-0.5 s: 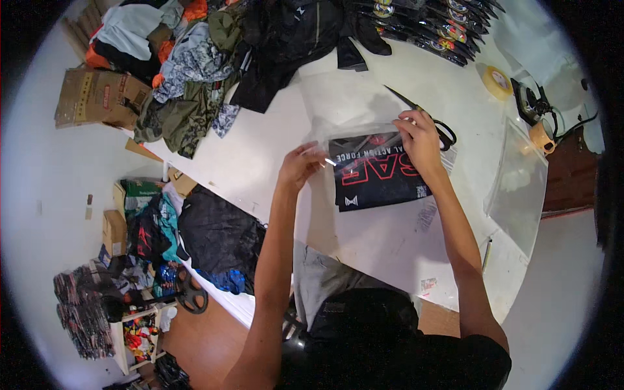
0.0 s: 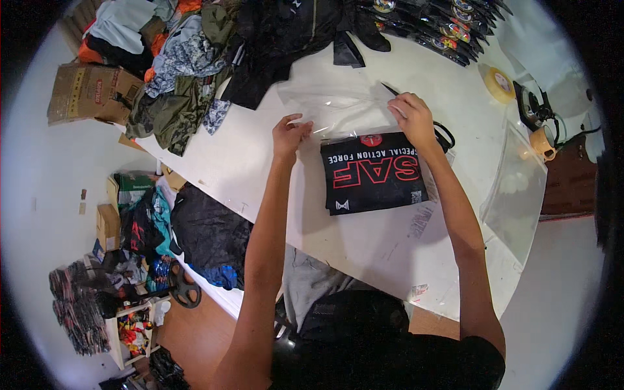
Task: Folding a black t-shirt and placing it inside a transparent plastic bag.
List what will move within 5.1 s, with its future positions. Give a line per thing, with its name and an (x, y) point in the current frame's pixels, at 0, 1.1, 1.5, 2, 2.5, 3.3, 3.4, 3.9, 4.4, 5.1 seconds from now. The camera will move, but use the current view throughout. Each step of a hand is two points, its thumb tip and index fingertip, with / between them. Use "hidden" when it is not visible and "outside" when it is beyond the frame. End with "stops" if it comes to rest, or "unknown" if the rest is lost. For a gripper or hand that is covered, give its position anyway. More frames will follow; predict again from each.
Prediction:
folded black t-shirt with red SAF print: (373, 174) (375, 172) (372, 189) (373, 189) (369, 227) (363, 256) (365, 257) (362, 237) (356, 161) (344, 117)
transparent plastic bag: (341, 109) (366, 118) (361, 136) (367, 136) (371, 181) (366, 221) (369, 220) (361, 201) (358, 187) (352, 140)
left hand: (308, 124)/(301, 115) (332, 134)/(323, 127) (331, 159)/(323, 144) (336, 155)/(322, 143) (336, 226)/(325, 205) (333, 291)/(332, 252) (331, 288)/(330, 253) (327, 249)/(332, 228) (315, 241)/(316, 215) (309, 227)/(307, 200)
right hand: (393, 110)/(392, 105) (421, 146)/(417, 138) (426, 181)/(425, 175) (401, 149)/(405, 155) (410, 229)/(411, 212) (401, 297)/(404, 270) (403, 293)/(407, 268) (407, 250)/(402, 224) (404, 237)/(406, 209) (408, 217)/(401, 193)

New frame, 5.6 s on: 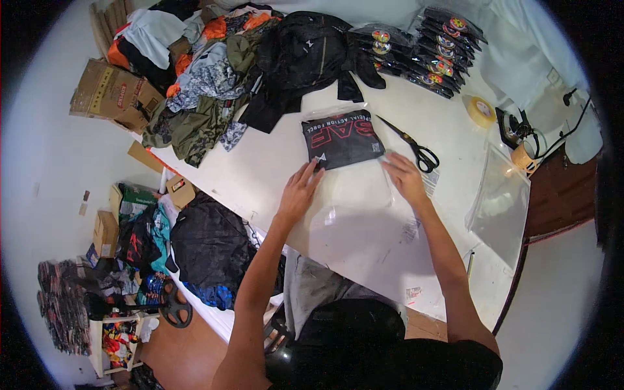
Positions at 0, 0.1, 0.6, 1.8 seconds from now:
folded black t-shirt with red SAF print: (342, 139) (347, 149) (343, 132) (351, 170)
transparent plastic bag: (347, 159) (350, 174) (343, 159) (356, 204)
left hand: (312, 189)/(319, 168) (310, 198)/(317, 179) (308, 181)/(312, 163) (290, 157)/(277, 141)
right hand: (393, 174)/(384, 162) (394, 188)/(386, 177) (387, 178)/(383, 170) (402, 204)/(387, 190)

